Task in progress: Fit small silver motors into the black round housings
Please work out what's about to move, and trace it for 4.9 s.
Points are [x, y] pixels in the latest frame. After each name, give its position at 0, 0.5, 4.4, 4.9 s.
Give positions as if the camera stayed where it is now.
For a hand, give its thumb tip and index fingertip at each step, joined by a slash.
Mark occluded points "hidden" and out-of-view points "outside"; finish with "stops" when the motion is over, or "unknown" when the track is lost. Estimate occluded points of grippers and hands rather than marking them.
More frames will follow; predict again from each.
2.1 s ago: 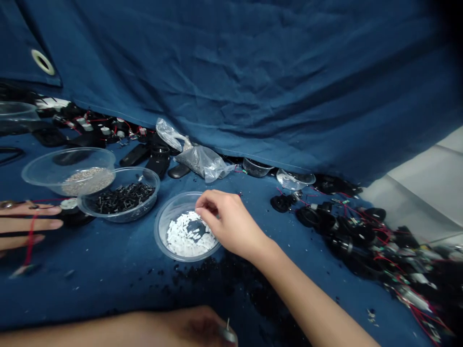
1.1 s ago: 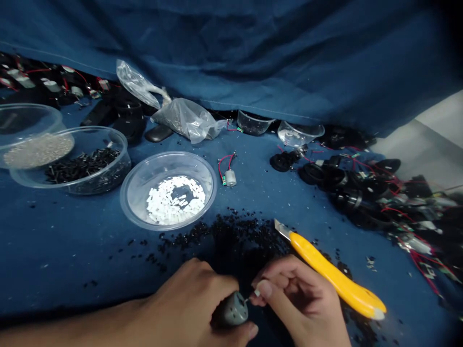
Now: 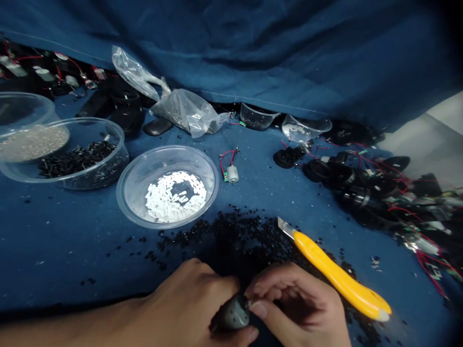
tiny white plastic gear: [250, 305] [248, 302] [245, 309] [250, 320]
left hand: [251, 322]/[229, 317] [242, 326]/[230, 318] [239, 322]/[222, 322] [239, 332]/[224, 316]
right hand: [248, 298]/[253, 297] [248, 300]/[251, 296] [246, 308]/[241, 314] [268, 326]/[258, 340]

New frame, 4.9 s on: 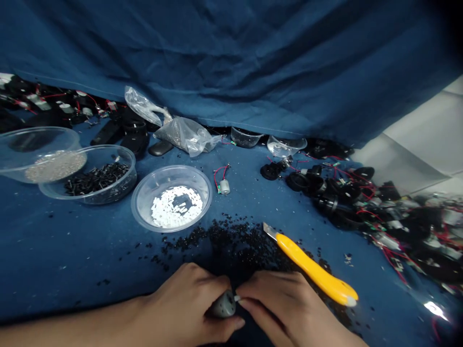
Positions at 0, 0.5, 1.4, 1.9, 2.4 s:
small silver motor with red and black wires: [224, 306] [224, 310] [219, 305] [222, 307] [219, 291]
tiny white plastic gear: [237, 299] [236, 298] [233, 297] [233, 298] [236, 285]
left hand: [233, 323]/[220, 310] [231, 316]/[224, 318] [229, 313]/[223, 298] [233, 314]/[225, 300] [225, 304]/[227, 286]
right hand: [248, 296]/[245, 318] [245, 324]/[253, 333] [243, 302]/[235, 309] [243, 303]/[234, 313] [245, 283]/[238, 291]

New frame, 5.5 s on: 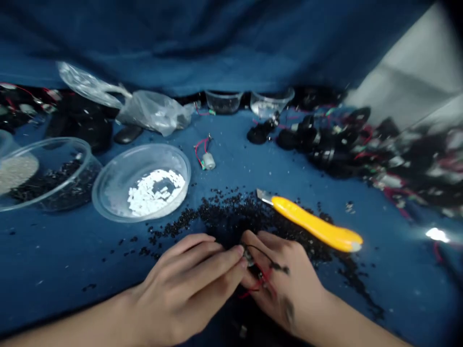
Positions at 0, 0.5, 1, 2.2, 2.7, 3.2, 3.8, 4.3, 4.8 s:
small silver motor with red and black wires: [247, 257] [273, 248] [251, 245] [255, 252] [246, 255] [246, 253] [250, 258] [249, 253] [242, 253]
left hand: [223, 277]/[247, 270] [215, 265]/[239, 264] [217, 268]/[248, 256] [224, 278]/[250, 263] [226, 281]/[251, 268] [236, 283]/[259, 274] [235, 289]/[251, 287] [225, 280]/[248, 271] [223, 270]/[242, 265]
right hand: [240, 258]/[251, 270] [274, 225]/[256, 256] [246, 245]/[252, 255] [246, 256]/[251, 257] [245, 267]/[245, 249] [252, 268]/[247, 252] [244, 259]/[256, 269] [252, 258]/[250, 267] [241, 254]/[244, 263]

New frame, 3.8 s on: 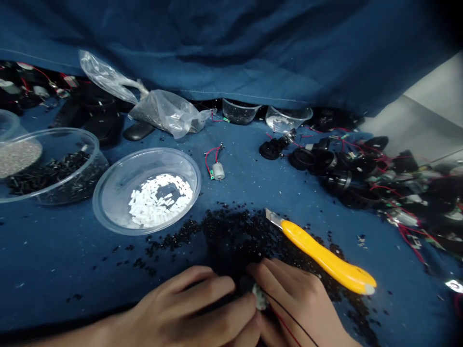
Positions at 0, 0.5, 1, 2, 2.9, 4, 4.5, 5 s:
small silver motor with red and black wires: [255, 293] [253, 285] [247, 285] [248, 281] [257, 273] [277, 295] [262, 287] [273, 323]
left hand: [237, 332]/[255, 330] [229, 322]/[253, 310] [227, 309]/[247, 303] [224, 302]/[244, 296] [226, 299]/[258, 295] [244, 297]/[249, 313] [229, 261]/[236, 277] [229, 261]/[235, 276]
right hand: [251, 296]/[259, 304] [254, 288]/[252, 299] [244, 284]/[247, 295] [238, 280]/[245, 293] [241, 277]/[253, 293] [256, 311]/[254, 296] [256, 288]/[256, 293] [248, 325]/[248, 298]

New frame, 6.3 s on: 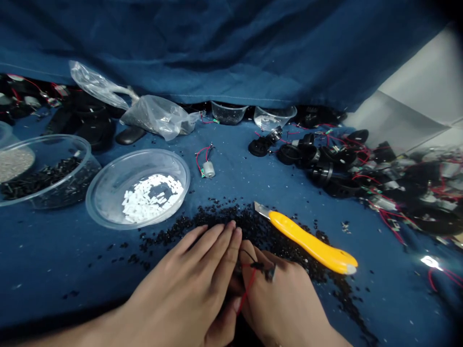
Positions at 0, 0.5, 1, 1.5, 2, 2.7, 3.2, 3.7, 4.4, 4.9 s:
small silver motor with red and black wires: [239, 270] hidden hidden hidden hidden [258, 250] [248, 245] [230, 245] [224, 281] [230, 291]
tiny white plastic gear: hidden hidden hidden hidden hidden [237, 243] [231, 238] hidden hidden [210, 288]
left hand: [240, 294]/[243, 240] [221, 285]/[229, 241] [220, 263]/[233, 230] [219, 257]/[233, 228] [219, 254]/[233, 226] [235, 253]/[233, 262] [264, 304]/[253, 297] [231, 247]/[241, 239] [234, 231]/[246, 225] [225, 243]/[258, 239]
right hand: [254, 271]/[237, 264] [239, 262]/[233, 255] [238, 258]/[234, 249] [239, 258]/[229, 245] [238, 254]/[231, 258] [243, 251]/[245, 238] [233, 253]/[237, 235] [220, 270]/[221, 272] [208, 306]/[203, 266] [212, 334]/[209, 283]

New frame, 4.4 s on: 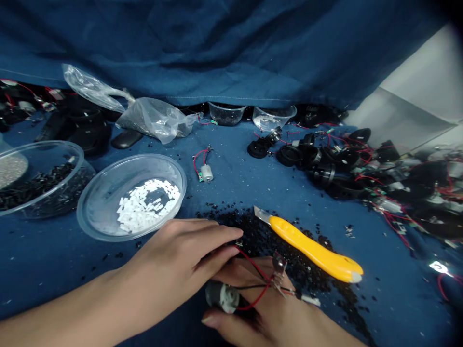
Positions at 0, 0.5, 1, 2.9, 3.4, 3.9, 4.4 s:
small silver motor with red and black wires: [222, 296] [228, 307] [243, 263] hidden [226, 275] [228, 283] [226, 276]
tiny white plastic gear: hidden [208, 304] [223, 265] hidden hidden hidden hidden
left hand: [232, 241]/[245, 234] [223, 254]/[258, 249] [222, 246]/[243, 235] unknown
right hand: [204, 326]/[200, 279] outside/[207, 298] [230, 270]/[229, 257] [219, 256]/[221, 268] [213, 278]/[227, 281] [211, 283]/[225, 285] [201, 279]/[220, 274]

